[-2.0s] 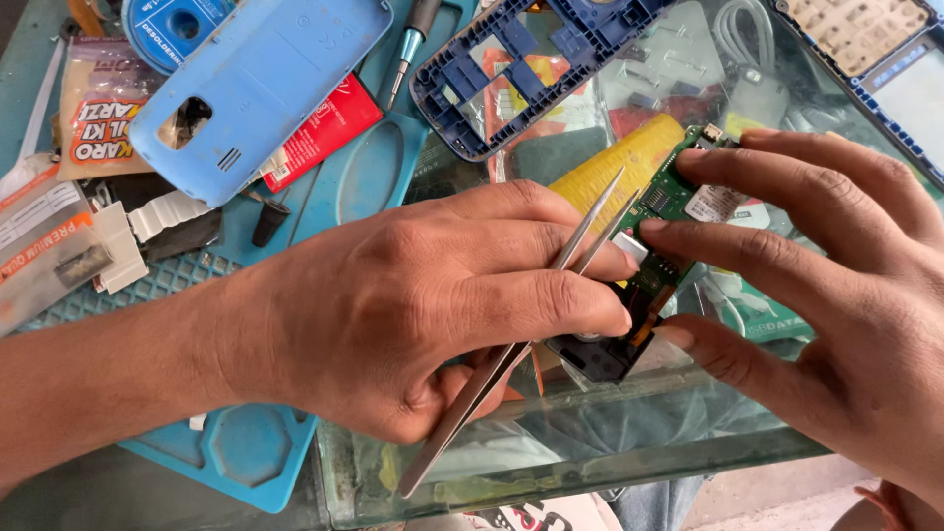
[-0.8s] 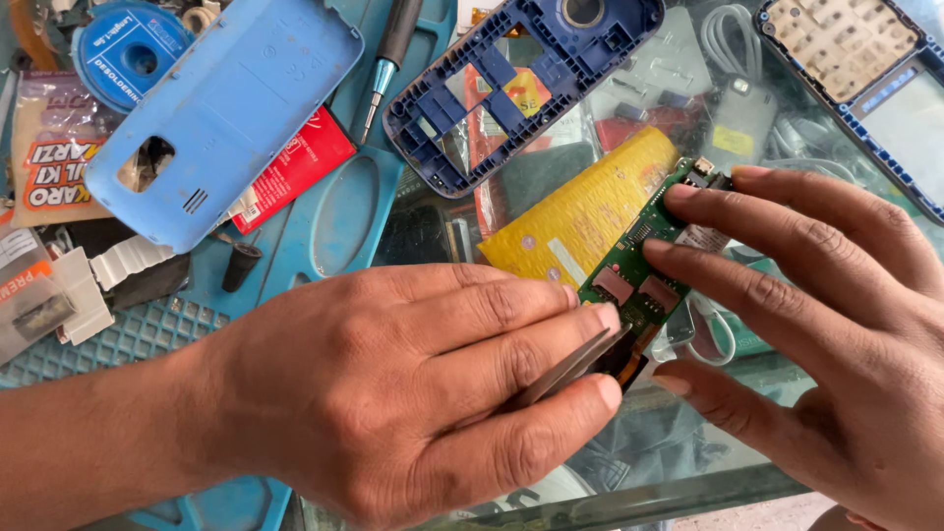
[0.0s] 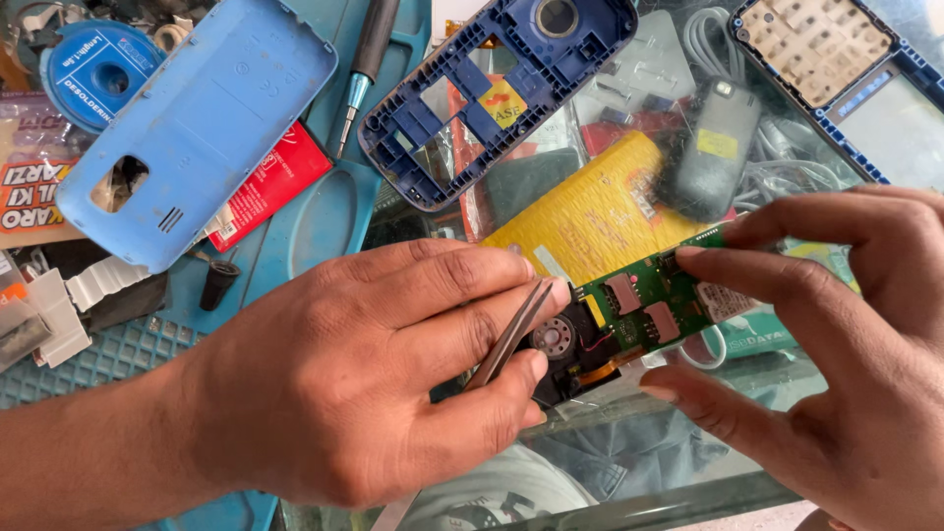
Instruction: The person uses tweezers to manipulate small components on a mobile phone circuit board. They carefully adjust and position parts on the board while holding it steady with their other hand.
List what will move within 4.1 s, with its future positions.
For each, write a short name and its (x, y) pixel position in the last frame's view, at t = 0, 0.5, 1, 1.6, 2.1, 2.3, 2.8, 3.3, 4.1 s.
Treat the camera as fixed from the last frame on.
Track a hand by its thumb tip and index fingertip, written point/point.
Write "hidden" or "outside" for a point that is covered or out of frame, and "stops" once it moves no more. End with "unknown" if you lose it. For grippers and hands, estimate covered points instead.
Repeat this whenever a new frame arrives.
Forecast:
metal tweezers: (475, 386) (469, 359) (472, 363) (441, 433) (391, 434) (375, 436) (417, 436) (451, 435) (424, 427)
green phone circuit board: (656, 307) (658, 303) (655, 308) (659, 317) (661, 325) (663, 332) (679, 336) stops
left hand: (518, 404)/(521, 364) (543, 419)/(540, 309) (539, 412)/(537, 317) (499, 418)/(495, 386) (488, 410)/(481, 388) (488, 419)/(488, 392) (508, 428)/(506, 394) (518, 420)/(501, 407) (515, 402)/(497, 384)
right hand: (667, 380)/(702, 260) (690, 353)/(697, 274) (683, 361)/(668, 286) (693, 383)/(687, 261) (690, 385)/(706, 280) (687, 387)/(718, 284) (694, 385)/(759, 310) (698, 383)/(759, 320) (696, 377)/(739, 343)

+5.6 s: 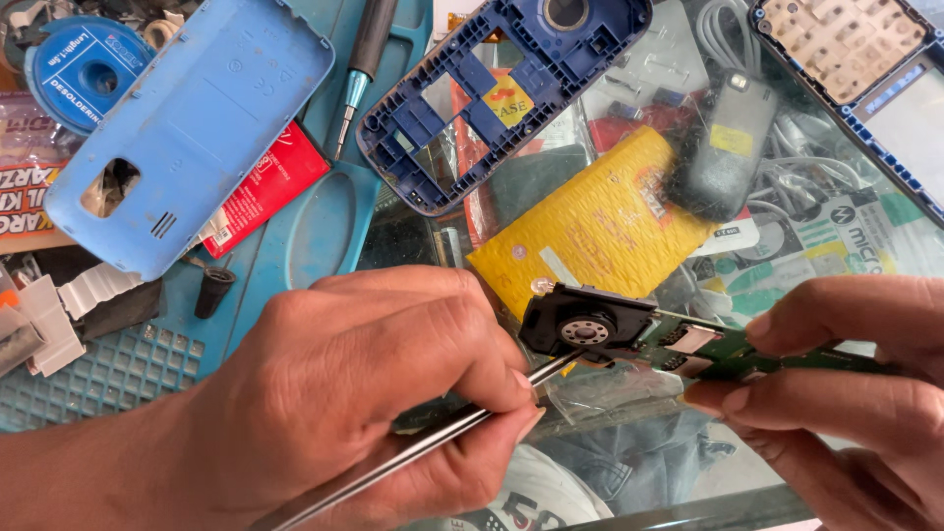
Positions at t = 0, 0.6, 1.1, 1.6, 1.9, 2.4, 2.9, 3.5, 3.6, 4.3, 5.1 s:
metal tweezers: (410, 454) (335, 420) (343, 443) (407, 452) (400, 451) (390, 446) (380, 447) (334, 435) (331, 433) (500, 427) (436, 473)
green phone circuit board: (693, 345) (694, 354) (696, 349) (695, 352) (695, 350) (695, 349) (695, 353) (695, 352) (695, 352) (723, 326) (706, 337)
left hand: (520, 420)/(500, 400) (477, 428)/(466, 400) (492, 428)/(472, 402) (510, 413)/(485, 399) (504, 411)/(489, 395) (507, 418)/(475, 398) (507, 413)/(476, 397) (485, 422)/(469, 403) (476, 440)/(460, 414) (483, 493)/(435, 466) (504, 431)/(498, 428)
right hand: (702, 387)/(746, 372) (699, 395)/(744, 380) (705, 389)/(748, 373) (697, 392)/(733, 385) (695, 394)/(728, 390) (696, 391)/(726, 380) (693, 391)/(723, 384) (704, 392)/(724, 382) (706, 391)/(726, 381) (770, 390)/(745, 353) (727, 386)/(747, 297)

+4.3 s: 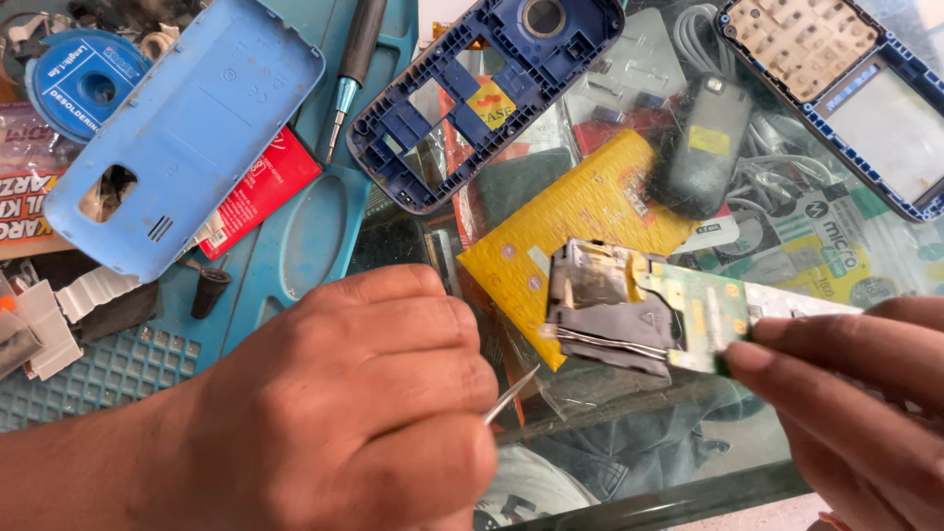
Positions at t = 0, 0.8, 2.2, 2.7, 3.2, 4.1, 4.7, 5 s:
metal tweezers: (493, 413) (431, 457) (471, 438) (468, 444) (518, 387) (509, 383) (431, 477) (376, 468)
green phone circuit board: (708, 317) (691, 327) (681, 339) (679, 344) (674, 348) (666, 331) (650, 336) (643, 338)
left hand: (477, 479)/(429, 450) (496, 417)/(490, 411) (513, 467)/(518, 437) (503, 475)/(511, 433) (524, 424)/(489, 440) (481, 467)/(509, 407) (501, 442)/(517, 424) (511, 426)/(515, 401)
right hand: (755, 378)/(730, 342) (712, 373)/(729, 287) (700, 396)/(718, 304) (697, 397)/(717, 301) (698, 412)/(705, 320) (696, 397)/(699, 285) (665, 398)/(671, 275) (664, 397)/(647, 288)

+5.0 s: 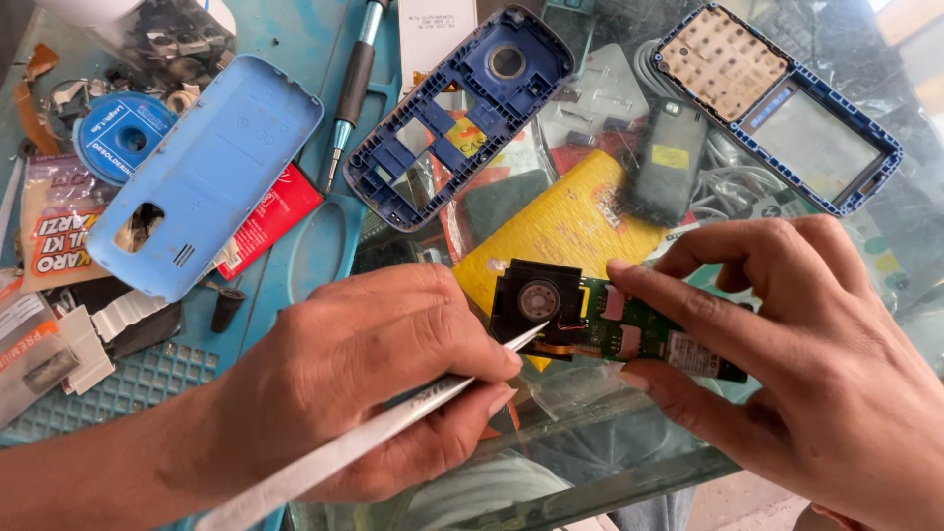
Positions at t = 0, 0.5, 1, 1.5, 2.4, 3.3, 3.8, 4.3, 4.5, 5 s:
metal tweezers: (376, 431) (383, 340) (397, 348) (398, 420) (424, 354) (422, 346) (422, 345) (422, 351) (435, 347) (460, 359)
green phone circuit board: (622, 324) (639, 322) (635, 322) (632, 317) (624, 328) (614, 368) (613, 367) (618, 367) (619, 368) (623, 361)
left hand: (496, 398)/(496, 369) (496, 377)/(505, 329) (495, 388)/(513, 365) (507, 410)/(516, 390) (506, 336)/(531, 278) (497, 331)/(523, 283) (494, 326)/(536, 280) (500, 350)/(537, 285) (500, 382)/(536, 288) (500, 421)/(549, 300)
right hand: (645, 379)/(622, 278) (668, 372)/(628, 290) (701, 395)/(610, 370) (693, 390)/(604, 360) (653, 320)/(640, 265) (644, 383)/(641, 312) (642, 384)/(641, 313) (646, 383)/(641, 310) (647, 385)/(642, 310) (648, 402)/(644, 310)

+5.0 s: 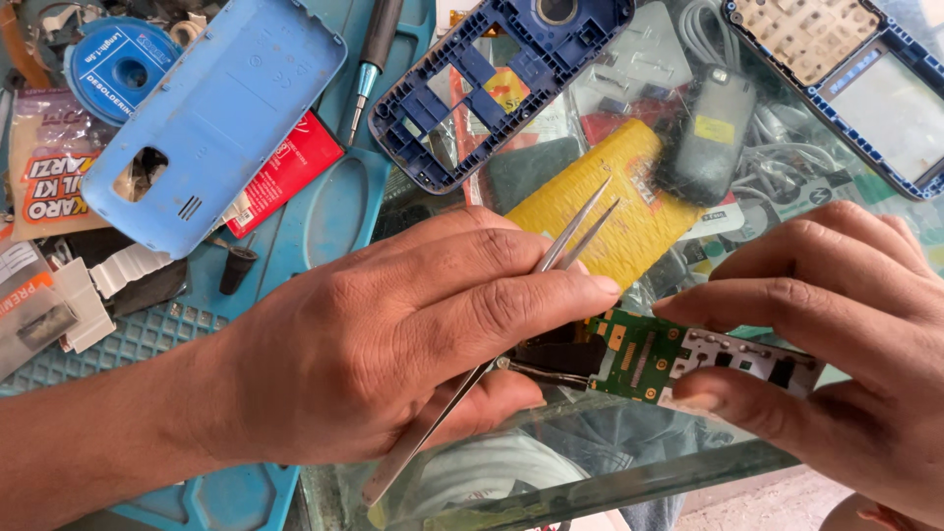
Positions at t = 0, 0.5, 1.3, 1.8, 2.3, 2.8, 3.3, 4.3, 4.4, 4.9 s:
metal tweezers: (490, 354) (486, 332) (416, 415) (426, 430) (459, 441) (431, 422) (423, 423) (429, 442) (444, 451) (430, 443)
green phone circuit board: (661, 360) (658, 323) (626, 348) (621, 346) stops
left hand: (528, 421)/(597, 293) (537, 384)/(594, 247) (510, 371)/(496, 366) (550, 397)/(508, 384) (540, 429)/(510, 421) (531, 398)/(495, 386) (532, 405)/(501, 392) (527, 432)/(502, 424) (538, 445)/(501, 434) (525, 436)/(504, 422)
right hand: (678, 403)/(678, 305) (693, 389)/(695, 264) (692, 388)/(683, 254) (681, 397)/(667, 279) (684, 407)/(661, 289) stops

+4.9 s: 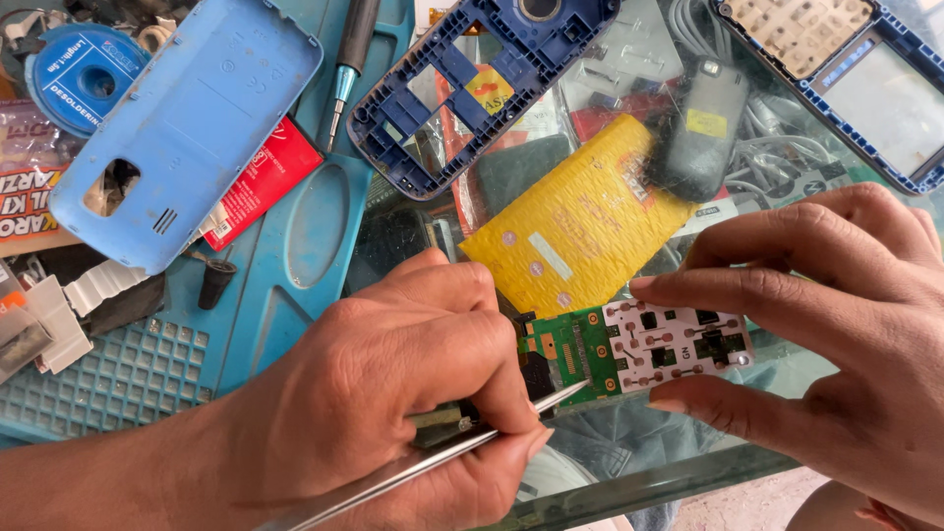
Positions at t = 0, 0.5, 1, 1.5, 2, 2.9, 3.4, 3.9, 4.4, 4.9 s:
metal tweezers: (419, 466) (421, 466) (416, 467) (409, 447) (395, 441) (409, 437) (412, 435) (409, 440) (419, 459) (404, 448)
left hand: (517, 454)/(495, 442) (514, 453)/(486, 445) (522, 448)/(489, 441) (518, 421)/(492, 408) (527, 410)/(500, 395) (527, 410)/(506, 401) (526, 408)/(505, 393) (522, 425)/(505, 409) (531, 441)/(509, 424) (524, 436)/(503, 425)

